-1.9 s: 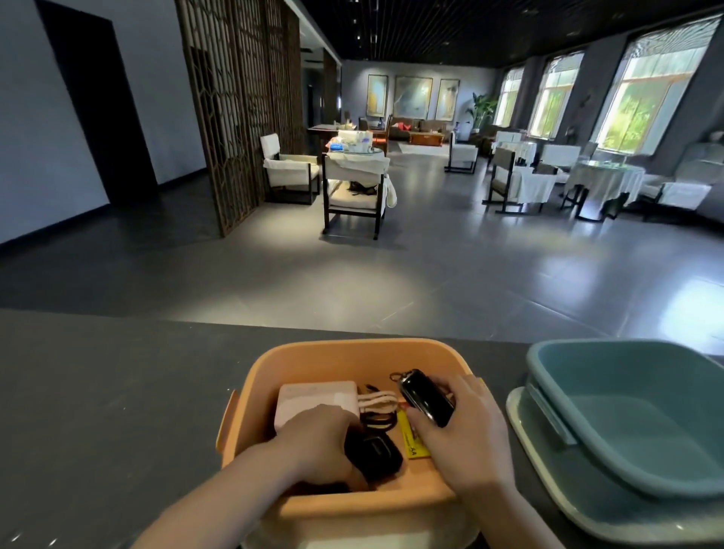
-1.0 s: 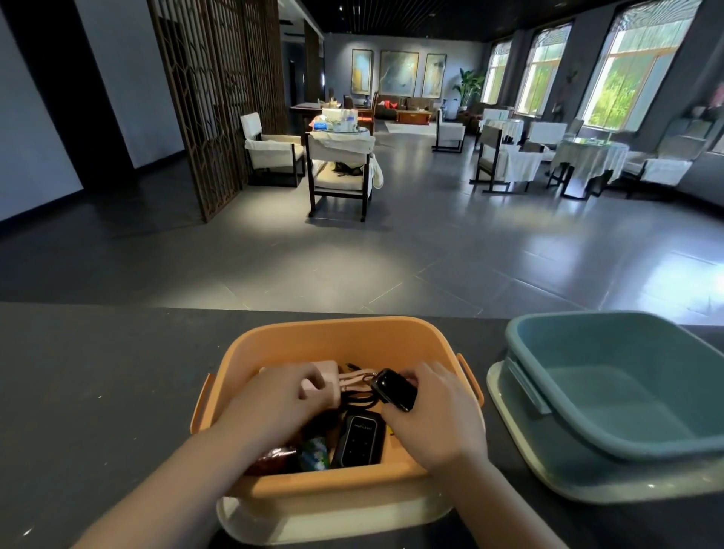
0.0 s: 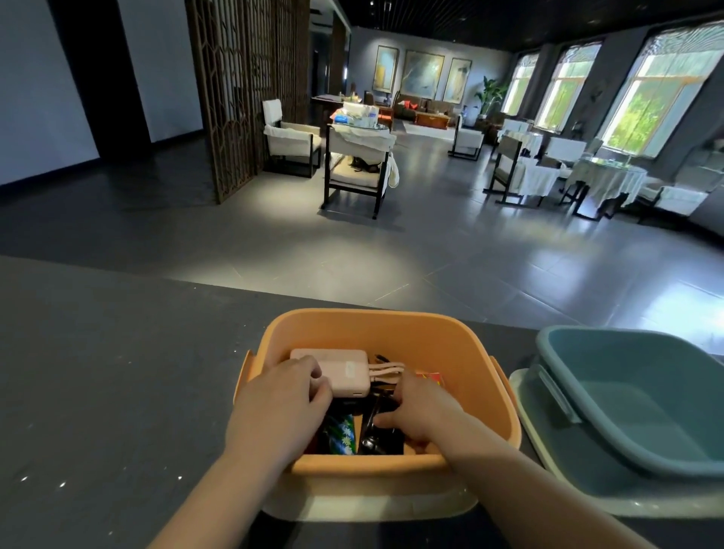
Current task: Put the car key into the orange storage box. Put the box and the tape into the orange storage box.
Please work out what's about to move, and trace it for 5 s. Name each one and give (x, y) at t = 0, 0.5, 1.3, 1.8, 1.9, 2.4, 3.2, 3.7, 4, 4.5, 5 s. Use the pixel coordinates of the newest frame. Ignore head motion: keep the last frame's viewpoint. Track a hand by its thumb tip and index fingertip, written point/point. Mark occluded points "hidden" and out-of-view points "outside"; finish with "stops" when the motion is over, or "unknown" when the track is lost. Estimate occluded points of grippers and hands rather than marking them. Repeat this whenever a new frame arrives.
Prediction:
left hand: (330, 372)/(324, 374) (329, 376)/(324, 377) outside unknown
right hand: (375, 420)/(397, 391) (380, 415)/(399, 401) outside unknown

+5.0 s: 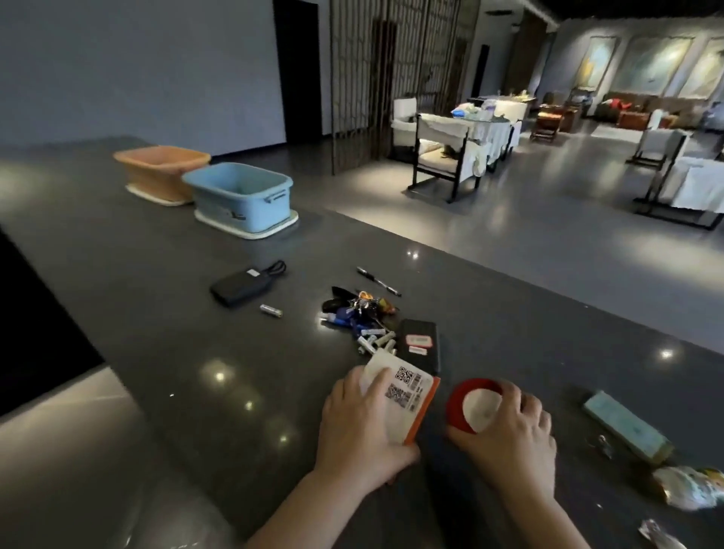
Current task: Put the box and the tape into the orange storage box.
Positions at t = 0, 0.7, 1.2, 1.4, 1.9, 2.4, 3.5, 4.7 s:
white and orange box with QR codes: (394, 398) outside outside outside outside outside (109, 130) (159, 154)
red tape roll with white center: (477, 409) (78, 378) (13, 319) (19, 287) outside (42, 214) (132, 151) (181, 187)
left hand: (420, 447)/(392, 365) outside outside outside outside outside (104, 141)/(112, 119) (154, 162)/(167, 144)
right hand: (442, 426)/(505, 379) (25, 415)/(103, 337) outside/(32, 284) outside/(36, 257) outside/(11, 213) (11, 219)/(59, 198) (115, 154)/(145, 141) (164, 185)/(191, 177)

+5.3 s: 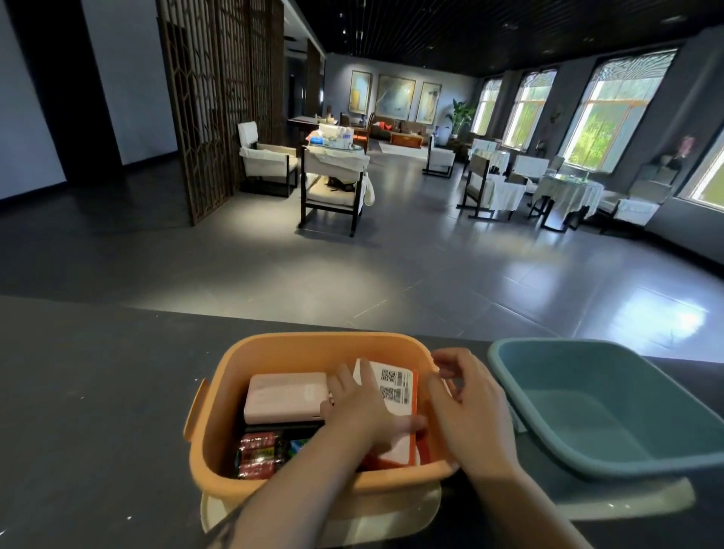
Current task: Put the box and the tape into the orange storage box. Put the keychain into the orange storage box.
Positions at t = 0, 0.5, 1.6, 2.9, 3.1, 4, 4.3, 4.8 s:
left hand: (426, 419)/(362, 351) (402, 434)/(361, 373) (439, 483)/(434, 436) outside outside outside outside outside
right hand: (426, 369)/(428, 355) (415, 394)/(408, 373) (533, 527)/(511, 467) unknown

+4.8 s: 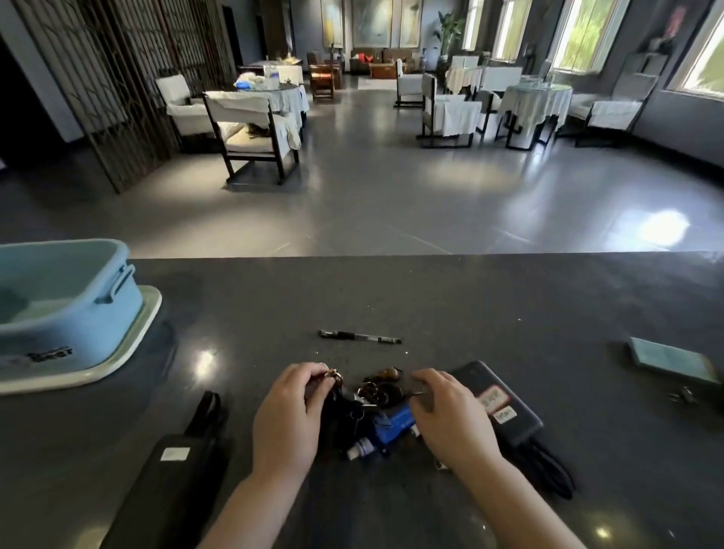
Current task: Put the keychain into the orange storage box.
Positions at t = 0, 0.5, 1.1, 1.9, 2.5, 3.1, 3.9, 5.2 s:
keychain with black keys: (334, 405) (295, 395) (314, 414) (223, 459) outside outside outside outside
keychain with blue tags and black strap: (379, 398) (358, 407) (366, 403) (364, 441) outside outside outside outside
left hand: (331, 381)/(329, 373) (289, 379)/(289, 370) (306, 403)/(306, 392) (187, 454)/(187, 448) outside unknown
right hand: (414, 392)/(408, 368) (343, 397)/(363, 383) (369, 397)/(378, 405) (340, 397)/(361, 410) outside outside outside outside

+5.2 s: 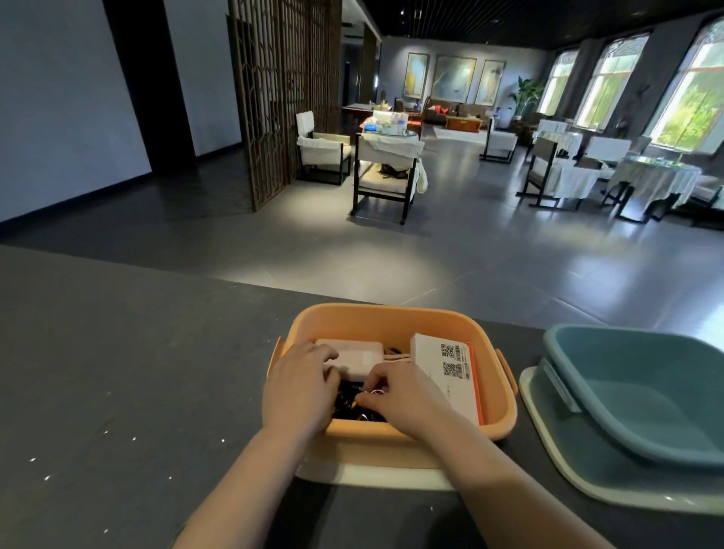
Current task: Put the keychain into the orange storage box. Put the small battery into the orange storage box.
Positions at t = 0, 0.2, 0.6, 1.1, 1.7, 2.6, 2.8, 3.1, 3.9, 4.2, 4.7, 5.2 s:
left hand: (333, 362)/(339, 352) (339, 370)/(346, 355) (520, 452)/(530, 439) outside unknown
right hand: (354, 394)/(363, 391) (377, 382)/(385, 364) (607, 502)/(619, 477) unknown

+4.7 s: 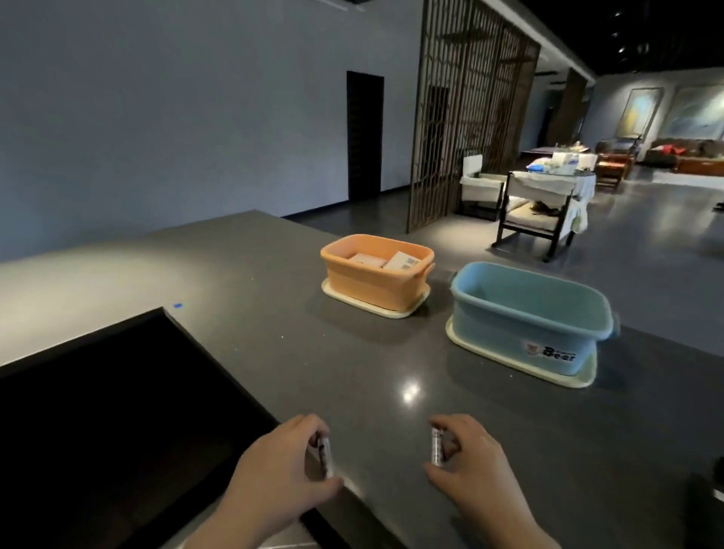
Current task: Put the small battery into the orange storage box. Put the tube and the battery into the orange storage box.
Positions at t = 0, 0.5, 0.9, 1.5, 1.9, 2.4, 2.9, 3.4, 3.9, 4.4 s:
small white battery: (326, 456) (299, 356) (297, 303) (337, 240) (340, 251) (344, 265) hidden hidden hidden hidden
small white battery: (437, 446) (391, 342) (362, 293) (358, 243) (356, 256) (354, 264) (350, 267) hidden hidden hidden
left hand: (346, 482)/(330, 446) (306, 370)/(300, 345) (303, 308)/(300, 293) (338, 244)/(340, 232) (344, 254)/(342, 253) (336, 248)/(346, 243) (338, 247)/(347, 246) (358, 249)/(364, 246) (420, 380)/(434, 369) outside
right hand: (429, 471)/(424, 424) (380, 361)/(384, 328) (349, 302)/(359, 280) (348, 249)/(359, 232) (347, 259)/(358, 244) (346, 266)/(352, 258) (340, 269)/(349, 260) (368, 261)/(379, 256) (461, 395)/(487, 391) outside

